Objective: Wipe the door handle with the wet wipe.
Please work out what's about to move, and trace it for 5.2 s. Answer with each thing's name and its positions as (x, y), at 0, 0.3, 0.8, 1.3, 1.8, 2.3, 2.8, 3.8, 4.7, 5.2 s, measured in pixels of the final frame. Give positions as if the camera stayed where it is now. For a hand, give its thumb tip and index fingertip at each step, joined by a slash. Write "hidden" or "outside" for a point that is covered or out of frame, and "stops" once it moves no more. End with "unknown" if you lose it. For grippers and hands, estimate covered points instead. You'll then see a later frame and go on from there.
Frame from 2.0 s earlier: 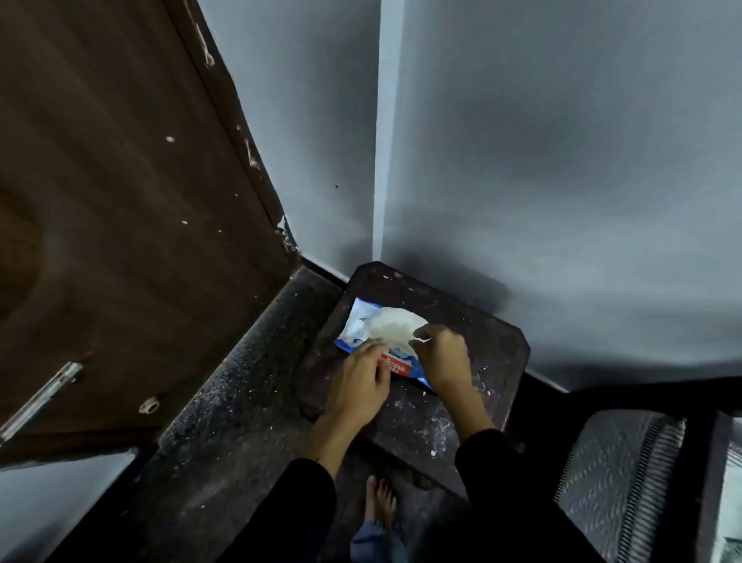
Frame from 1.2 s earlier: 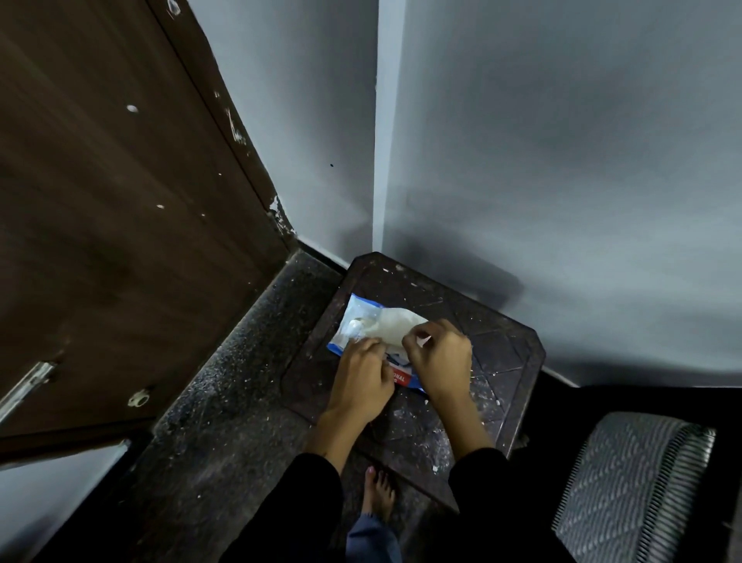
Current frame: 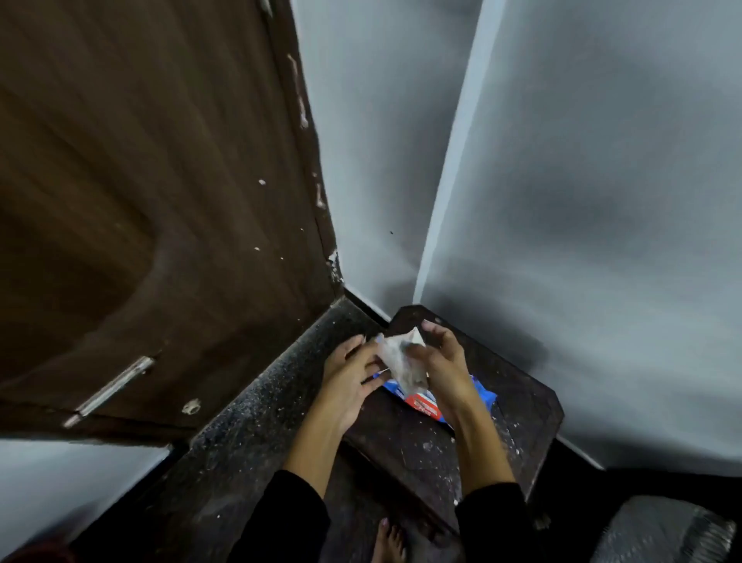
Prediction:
white wet wipe: (401, 359) (295, 317) outside outside outside outside outside outside outside outside
left hand: (382, 341)/(377, 336) (278, 330)/(257, 310) outside outside outside outside outside outside outside outside
right hand: (406, 346)/(416, 329) (298, 293)/(306, 275) outside outside outside outside outside outside outside outside

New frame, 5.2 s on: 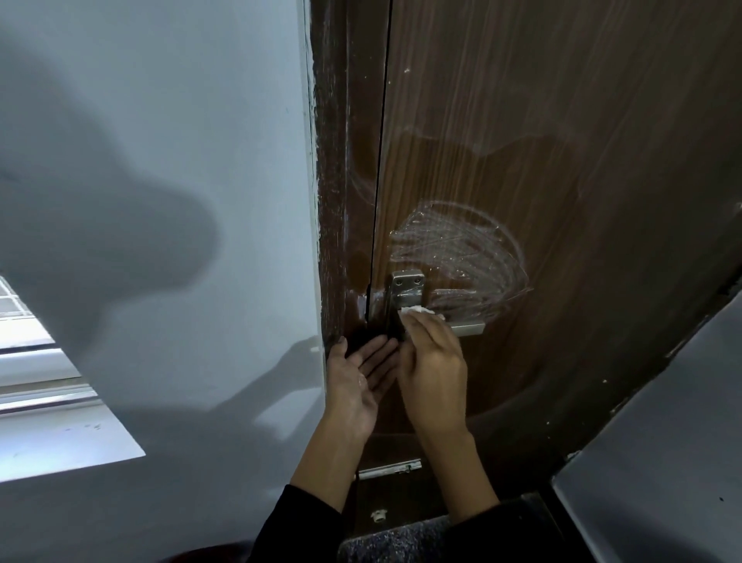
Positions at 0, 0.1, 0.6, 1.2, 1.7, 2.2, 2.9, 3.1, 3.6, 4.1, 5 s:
white wet wipe: (419, 312) (403, 314) (386, 346) (405, 351) (414, 304) (417, 313) (391, 282) (407, 286) (387, 272) (413, 272) (396, 294)
left hand: (344, 337)/(387, 339) (347, 336)/(388, 339) (350, 335)/(383, 336) (383, 318)/(403, 307) (353, 314)/(392, 310) (353, 318)/(391, 313) (338, 334)/(368, 320) (330, 341)/(364, 327) (335, 318)/(374, 306) (308, 284)/(347, 275) (306, 276)/(342, 271)
right hand: (408, 339)/(406, 318) (386, 346)/(379, 335) (396, 369)/(382, 329) (405, 351)/(397, 327) (419, 323)/(412, 294) (402, 336)/(402, 311) (399, 309)/(391, 291) (417, 308)/(409, 288) (408, 296)/(399, 270) (420, 296)/(416, 272) (406, 309)/(399, 291)

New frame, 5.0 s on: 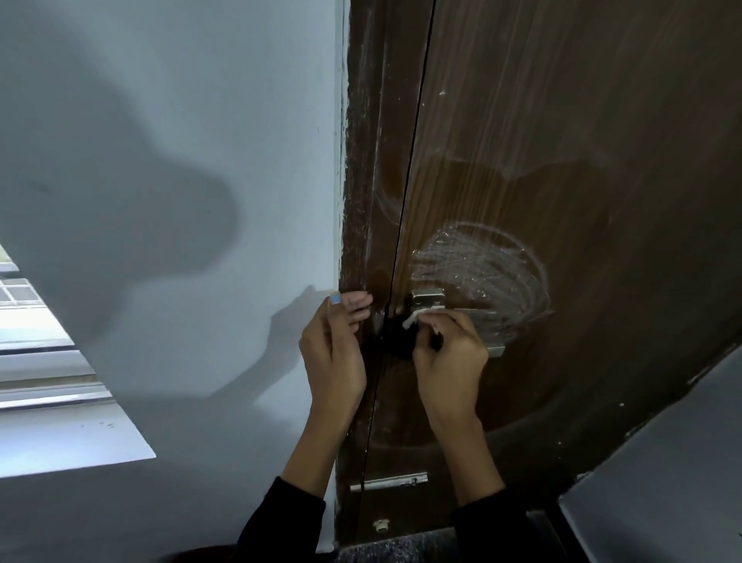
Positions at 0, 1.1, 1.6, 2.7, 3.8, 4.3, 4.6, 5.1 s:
white wet wipe: (417, 316) (427, 305) (427, 313) (442, 343) (421, 364) (462, 336) (415, 349) (435, 344)
left hand: (329, 296)/(365, 291) (361, 234)/(333, 188) (363, 239)/(338, 194) (359, 240)/(335, 194) stops
right hand: (426, 331)/(420, 313) (432, 326)/(424, 306) (439, 321)/(431, 307) (450, 359)/(443, 342) (426, 384)/(411, 360) (470, 346)/(471, 326) (419, 375)/(408, 366) (439, 349)/(431, 342)

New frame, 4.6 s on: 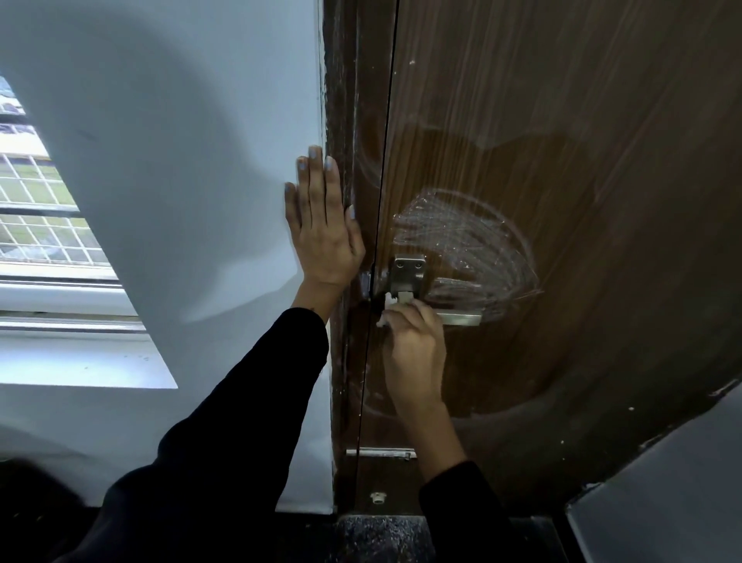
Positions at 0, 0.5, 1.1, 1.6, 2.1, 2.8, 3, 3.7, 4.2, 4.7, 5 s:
white wet wipe: (391, 305) (410, 302) (472, 309) (404, 257) (388, 288) (382, 275) (387, 291) (389, 306) (424, 308) (402, 293) (419, 302)
left hand: (343, 200)/(322, 157) (343, 201)/(321, 157) (344, 201)/(322, 157) (341, 201)/(321, 157) (344, 203)/(322, 160) (344, 202)/(326, 158) (343, 203)/(325, 160) (343, 203)/(326, 160) (343, 205)/(325, 161) (345, 199)/(325, 154) (344, 154)/(319, 103)
right hand: (391, 328)/(383, 320) (413, 307)/(408, 301) (459, 334)/(460, 307) (376, 300)/(385, 267) (361, 315)/(376, 285) (359, 325)/(373, 288) (363, 336)/(373, 298) (377, 347)/(387, 314) (412, 329)/(419, 321) (396, 304)/(395, 282) (413, 318)/(414, 299)

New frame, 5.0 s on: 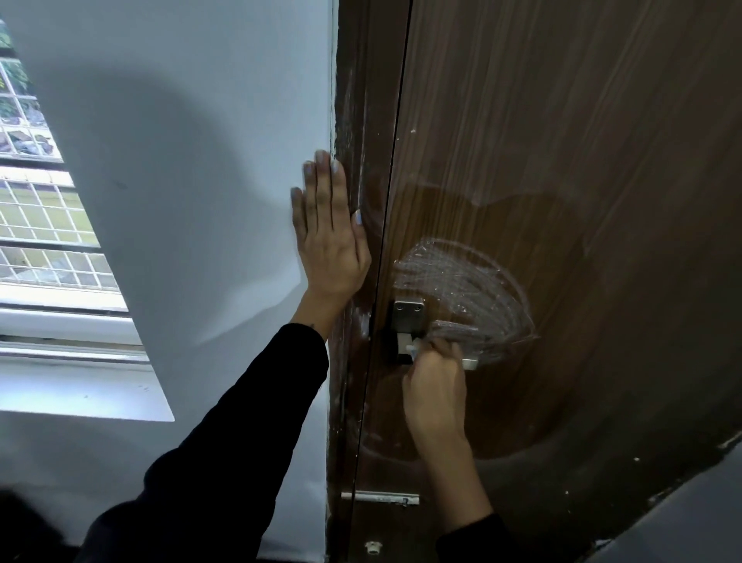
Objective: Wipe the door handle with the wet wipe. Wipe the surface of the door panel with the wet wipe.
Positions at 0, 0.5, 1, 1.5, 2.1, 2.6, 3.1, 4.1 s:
white wet wipe: (417, 345) (417, 349) (423, 239) (428, 266) (397, 281) (467, 270) (465, 249) (477, 279)
right hand: (411, 360)/(412, 341) (414, 362)/(406, 338) (420, 266)/(413, 244) (425, 289)/(419, 269) (404, 307)/(395, 285) (463, 291)/(466, 267) (444, 282)/(459, 250) (471, 296)/(474, 275)

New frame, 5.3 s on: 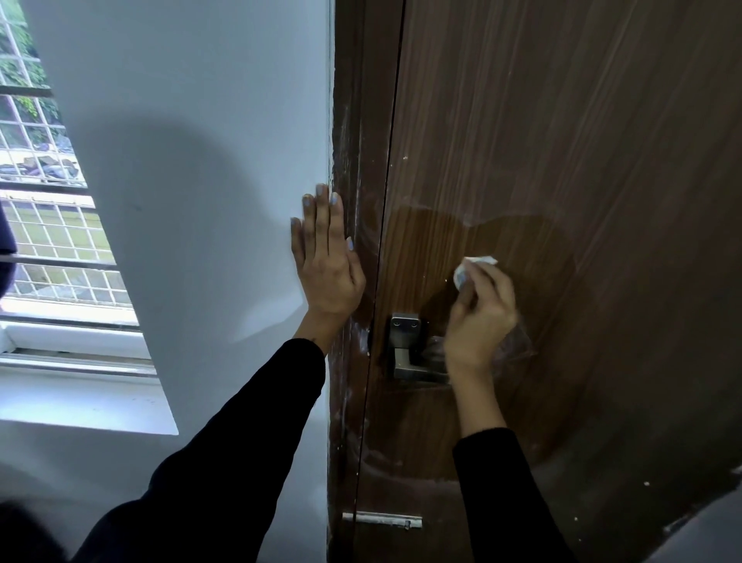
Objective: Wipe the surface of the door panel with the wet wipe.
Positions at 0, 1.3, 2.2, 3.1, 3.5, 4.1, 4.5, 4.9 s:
white wet wipe: (472, 268) (396, 245) (436, 310) (429, 247) (364, 351) (360, 359) (435, 291) (394, 280)
left hand: (345, 233)/(328, 191) (336, 238)/(318, 198) (342, 246)/(318, 208) (337, 256)/(317, 214) (335, 257)/(319, 216) (334, 261)/(318, 219) (339, 256)/(323, 214) (351, 227)/(325, 186)
right hand: (468, 284)/(468, 264) (393, 297)/(393, 254) (436, 327)/(433, 309) (424, 277)/(426, 252) (340, 386)/(353, 356) (347, 373)/(352, 358) (435, 293)/(449, 278) (399, 298)/(393, 287)

